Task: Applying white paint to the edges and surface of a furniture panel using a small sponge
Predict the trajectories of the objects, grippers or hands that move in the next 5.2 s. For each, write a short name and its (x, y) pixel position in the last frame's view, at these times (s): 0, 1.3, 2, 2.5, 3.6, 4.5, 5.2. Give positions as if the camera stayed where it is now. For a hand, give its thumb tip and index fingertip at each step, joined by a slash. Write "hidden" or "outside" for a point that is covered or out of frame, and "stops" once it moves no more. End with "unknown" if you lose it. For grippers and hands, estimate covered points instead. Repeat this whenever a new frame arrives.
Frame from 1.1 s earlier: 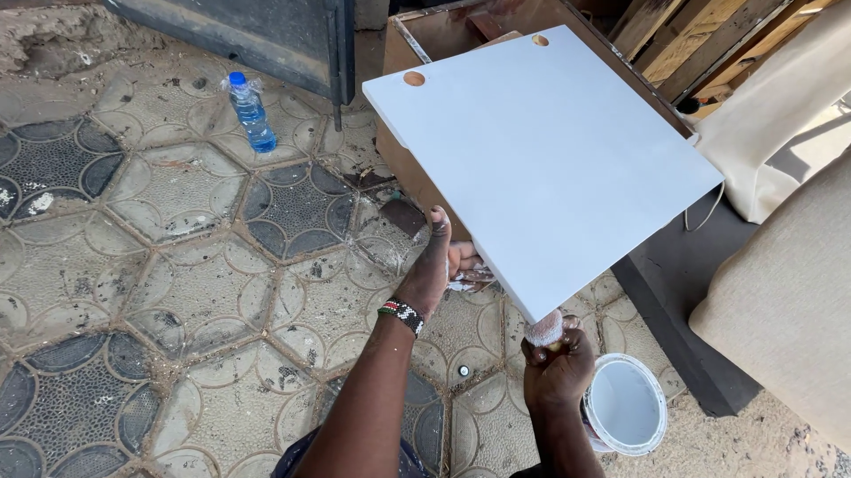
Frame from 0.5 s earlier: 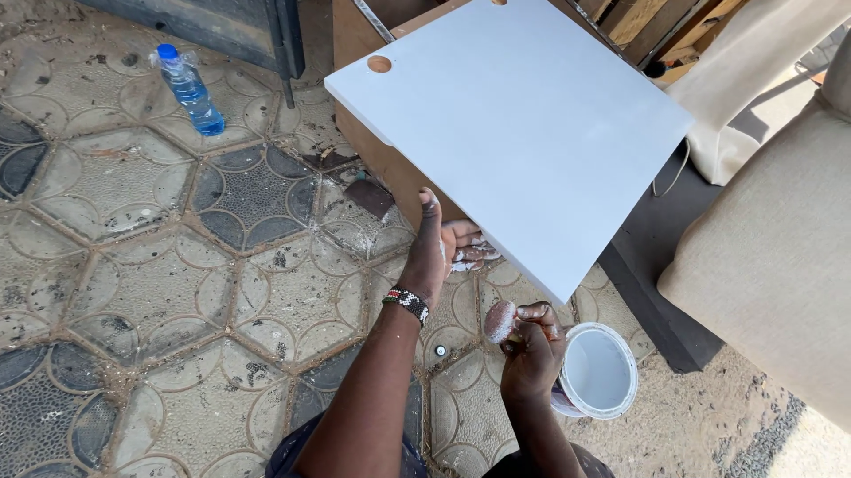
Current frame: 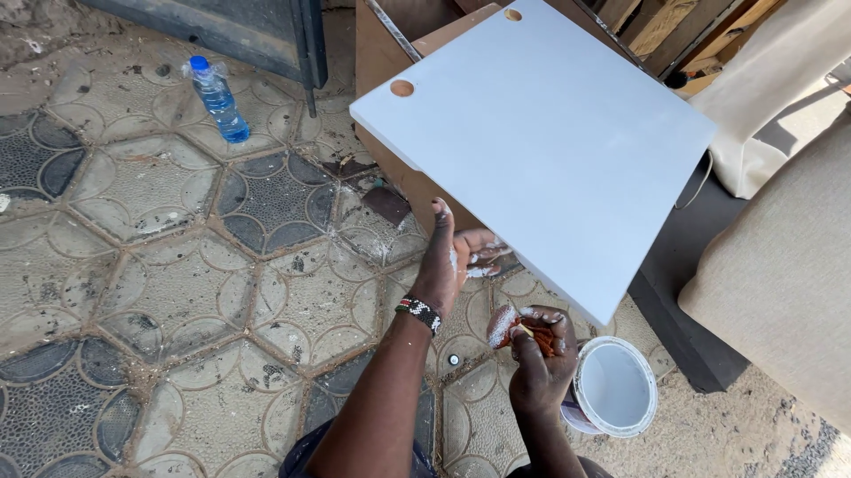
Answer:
white furniture panel with two hinge holes: (539, 143) (552, 138) (568, 133) (575, 135) (611, 173) (605, 178) (563, 148)
small paint-covered sponge: (507, 327) (515, 319) (581, 309) (591, 313) (602, 378) (630, 393) (633, 332)
left hand: (431, 211)/(496, 230) (354, 199)/(430, 187) (339, 209)/(407, 183) (340, 198)/(405, 199) (476, 237)/(486, 239) (503, 259)/(502, 254) (509, 258)/(498, 261)
right hand: (521, 333)/(528, 317) (532, 323)/(589, 281) (598, 315)/(639, 284) (610, 319)/(657, 289) (624, 385)/(630, 329) (667, 386)/(618, 313) (659, 341)/(628, 291)

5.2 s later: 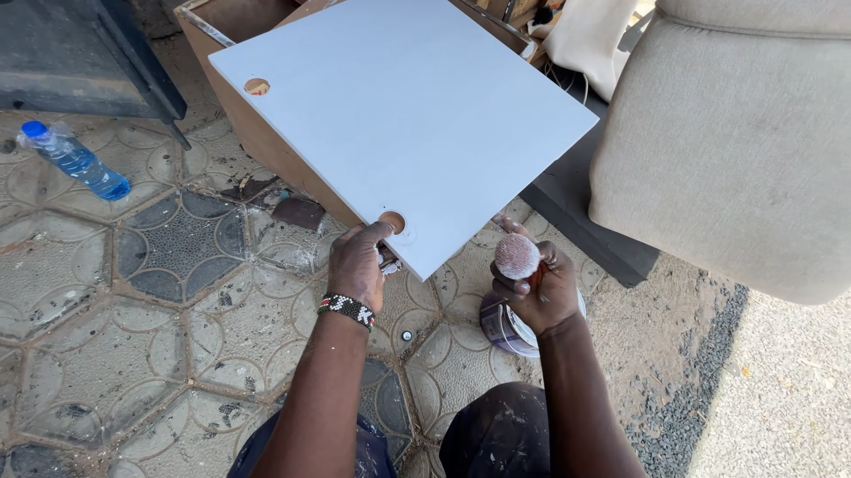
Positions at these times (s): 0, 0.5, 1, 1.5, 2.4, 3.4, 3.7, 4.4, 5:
white furniture panel with two hinge holes: (403, 113) (417, 119) (420, 122) (414, 120) (404, 119) (403, 122) (397, 115) (383, 127) (365, 123)
small paint-covered sponge: (517, 258) (463, 265) (439, 291) (425, 295) (460, 265) (489, 243) (413, 297) (470, 244) (398, 303)
left hand: (392, 228)/(386, 234) (398, 227)/(391, 227) (399, 230)/(390, 230) (392, 231)/(387, 231) (395, 230)/(391, 228) (344, 199)/(377, 206) (321, 209)/(344, 208) (286, 200)/(386, 217) (280, 209)/(392, 209)
right hand: (539, 258)/(504, 223) (459, 268)/(469, 264) (436, 286)/(443, 284) (428, 291)/(435, 287) (468, 266)/(469, 264) (495, 240)/(501, 239) (411, 301)/(420, 301) (471, 245)/(468, 246) (395, 300)/(389, 301)

